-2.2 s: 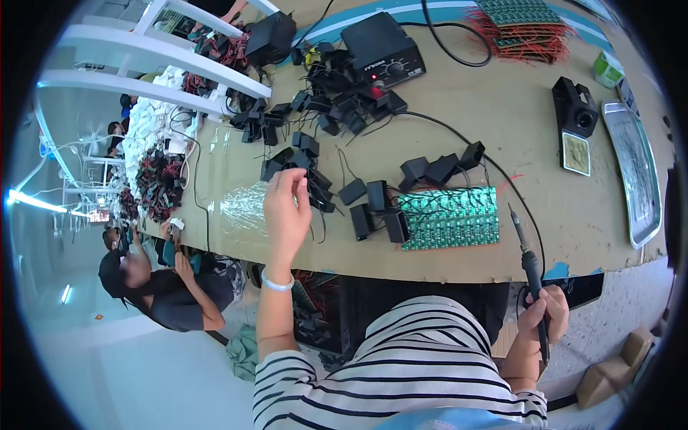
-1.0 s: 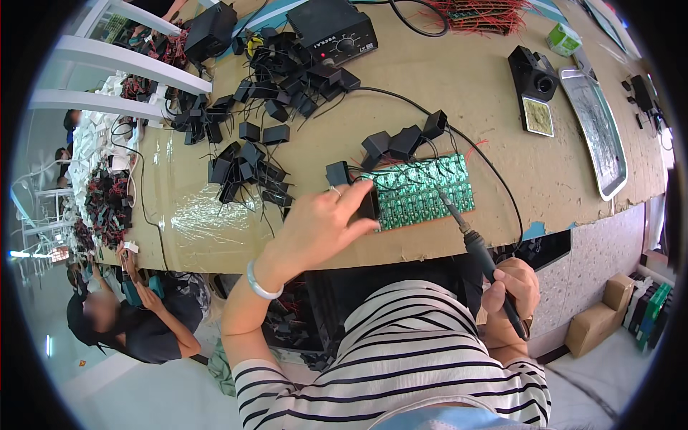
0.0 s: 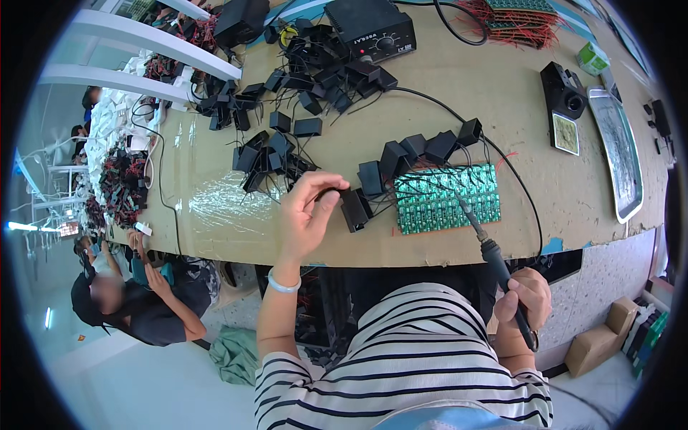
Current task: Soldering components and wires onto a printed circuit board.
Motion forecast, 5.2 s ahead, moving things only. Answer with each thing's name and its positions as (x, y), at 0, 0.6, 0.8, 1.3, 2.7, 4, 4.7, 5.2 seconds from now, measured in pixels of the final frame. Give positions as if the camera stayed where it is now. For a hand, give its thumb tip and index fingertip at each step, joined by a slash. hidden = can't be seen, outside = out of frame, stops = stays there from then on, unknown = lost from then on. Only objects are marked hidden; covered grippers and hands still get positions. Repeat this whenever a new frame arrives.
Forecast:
soldering iron: (495, 258) (458, 256) (452, 252) (443, 260) (467, 265) (442, 274) (457, 276) (470, 269)
black box capacitor with wire leads: (326, 196) (333, 208) (335, 207) (335, 209) (356, 213) hidden hidden (353, 235)
left hand: (332, 187)/(333, 175) (386, 222)/(392, 216) (389, 217)/(393, 213) (390, 219)/(389, 216) (370, 215)/(370, 195) (395, 231)/(398, 230) (394, 232)/(397, 231) (320, 229)/(315, 216)
right hand: (510, 290)/(514, 282) (475, 273)/(480, 272) (469, 269)/(475, 268) (454, 282)/(458, 279) (479, 290)/(485, 287) (453, 296)/(458, 298) (467, 299)/(471, 296) (480, 294)/(486, 291)

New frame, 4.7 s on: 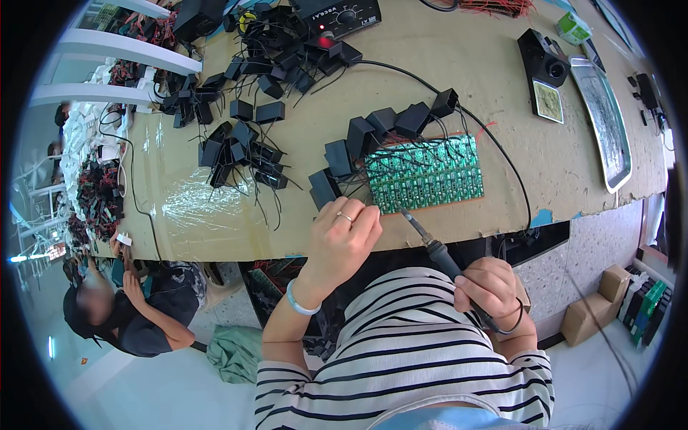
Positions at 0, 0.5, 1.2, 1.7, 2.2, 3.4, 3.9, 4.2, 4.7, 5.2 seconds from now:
soldering iron: (442, 257) (456, 249) (456, 244) (440, 238) (429, 243) (458, 242) (461, 244) (459, 242) (450, 255) (442, 251)
black box capacitor with wire leads: (272, 180) (272, 180) (282, 215) (319, 176) (318, 175) (323, 176) (340, 193) (329, 191) stops
left hand: (371, 215)/(374, 213) (291, 219)/(283, 206) (261, 173)/(270, 160) (371, 194)/(377, 191) (375, 194)/(370, 194) (378, 195)/(376, 191) (370, 206)/(368, 192) (352, 259)/(364, 248) (371, 212)/(385, 203) (373, 211)/(378, 204)
right hand: (454, 281)/(459, 278) (468, 275)/(474, 272) (470, 271)/(476, 270) (456, 261)/(460, 257) (439, 266)/(446, 269) (468, 268)/(477, 264) (469, 270)/(479, 266) (475, 271)/(481, 264) (464, 275)/(472, 272) (460, 269)/(465, 266)

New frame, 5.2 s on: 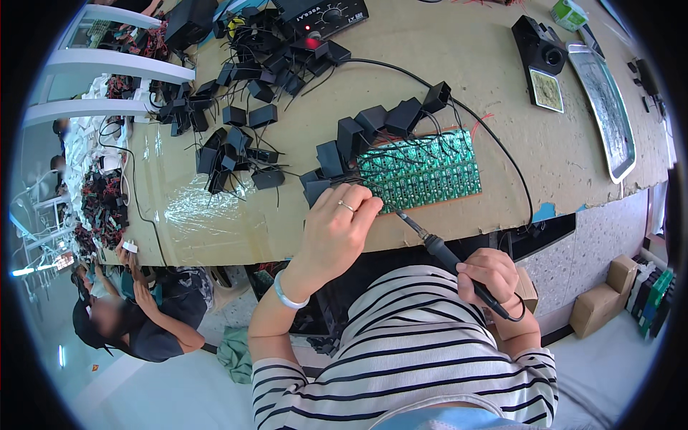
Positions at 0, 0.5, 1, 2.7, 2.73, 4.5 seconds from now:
soldering iron: (441, 250) (455, 256) (460, 249) (446, 235) (445, 234) (459, 244)
left hand: (369, 212)/(374, 204) (373, 210)/(376, 205) (374, 215)/(378, 202) (387, 187)/(380, 183) (387, 187)/(380, 183) (342, 222)/(303, 189)
right hand: (460, 268)/(465, 265) (464, 284)/(474, 279) (473, 276)/(481, 273) (461, 256)/(467, 253) (460, 256)/(467, 253) (471, 269)/(480, 266)

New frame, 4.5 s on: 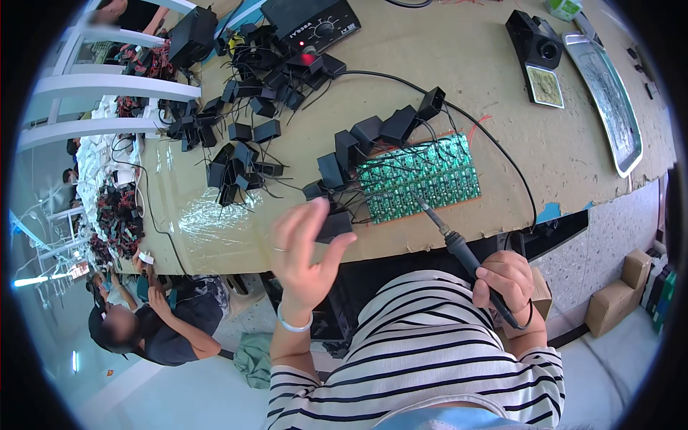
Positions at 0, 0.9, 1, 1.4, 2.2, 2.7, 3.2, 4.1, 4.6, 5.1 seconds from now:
soldering iron: (459, 248) (451, 256) (449, 256) (446, 257) (465, 256) (474, 252) (468, 250) (464, 244) (451, 239) (450, 240)
left hand: (343, 231)/(303, 202) (382, 220)/(389, 209) (383, 220)/(389, 209) (387, 218)/(391, 210) (385, 220)/(390, 211) (333, 203)/(325, 187) (285, 196)/(293, 180) (381, 206)/(394, 188) (388, 203)/(397, 186) (391, 205)/(396, 190)
right hand: (472, 273)/(480, 270) (471, 275)/(475, 273) (468, 274)/(472, 271) (463, 276)/(465, 273) (477, 279)/(484, 276) (486, 275)/(493, 274) (481, 274)/(487, 272) (478, 265)/(483, 262) (470, 259)/(474, 258) (468, 261)/(472, 260)

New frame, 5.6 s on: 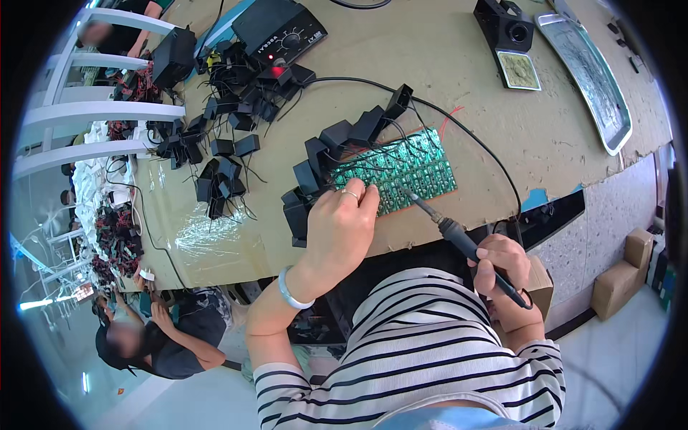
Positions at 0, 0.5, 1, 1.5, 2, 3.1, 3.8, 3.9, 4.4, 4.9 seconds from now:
soldering iron: (456, 234) (454, 239) (451, 247) (453, 250) (442, 251) (452, 251) (434, 252) (434, 252) (443, 255) (453, 250)
left hand: (368, 204)/(372, 190) (360, 210)/(359, 188) (352, 225)/(362, 193) (366, 222)/(366, 213) (376, 212)/(373, 210) (375, 213)/(375, 212) (375, 214)/(375, 215) (374, 217)/(375, 215) (375, 215)/(374, 214) (373, 220)/(375, 214)
right hand: (474, 255)/(482, 253) (472, 262)/(479, 258) (469, 268)/(476, 264) (474, 272)/(479, 268) (464, 270)/(467, 267) (467, 271)/(474, 267) (449, 269)/(453, 266) (449, 270)/(452, 267) (456, 277)/(461, 273) (465, 272)/(473, 267)

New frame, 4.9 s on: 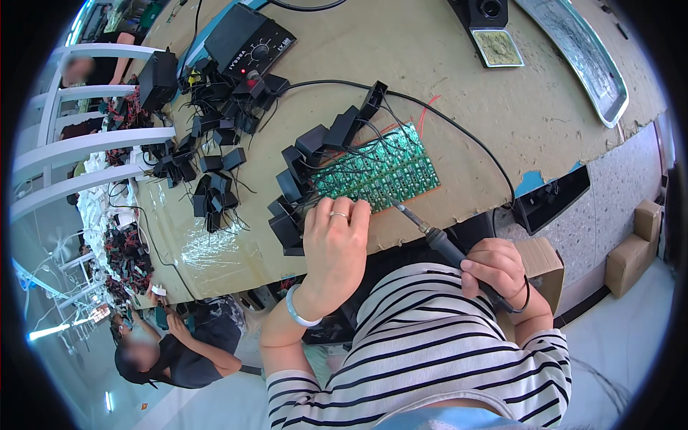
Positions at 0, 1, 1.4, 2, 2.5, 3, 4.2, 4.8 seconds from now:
soldering iron: (443, 244) (446, 240) (445, 238) (433, 230) (429, 230) (436, 234) (445, 238) (438, 245)
black box capacitor with wire leads: (220, 183) (242, 168) (260, 184) hidden hidden hidden hidden hidden
left hand: (359, 221)/(361, 214) (238, 195)/(240, 178) (222, 182)/(218, 166) (351, 198)/(351, 194) (356, 197)/(352, 194) (355, 198)/(357, 191) (355, 220)/(362, 209) (371, 204)/(371, 199)
right hand: (458, 266)/(464, 261) (462, 262)/(469, 261) (461, 261)/(468, 259) (452, 251)/(454, 248) (448, 251)/(448, 248) (455, 255)/(457, 252) (463, 258)/(466, 255) (458, 263)/(460, 261)

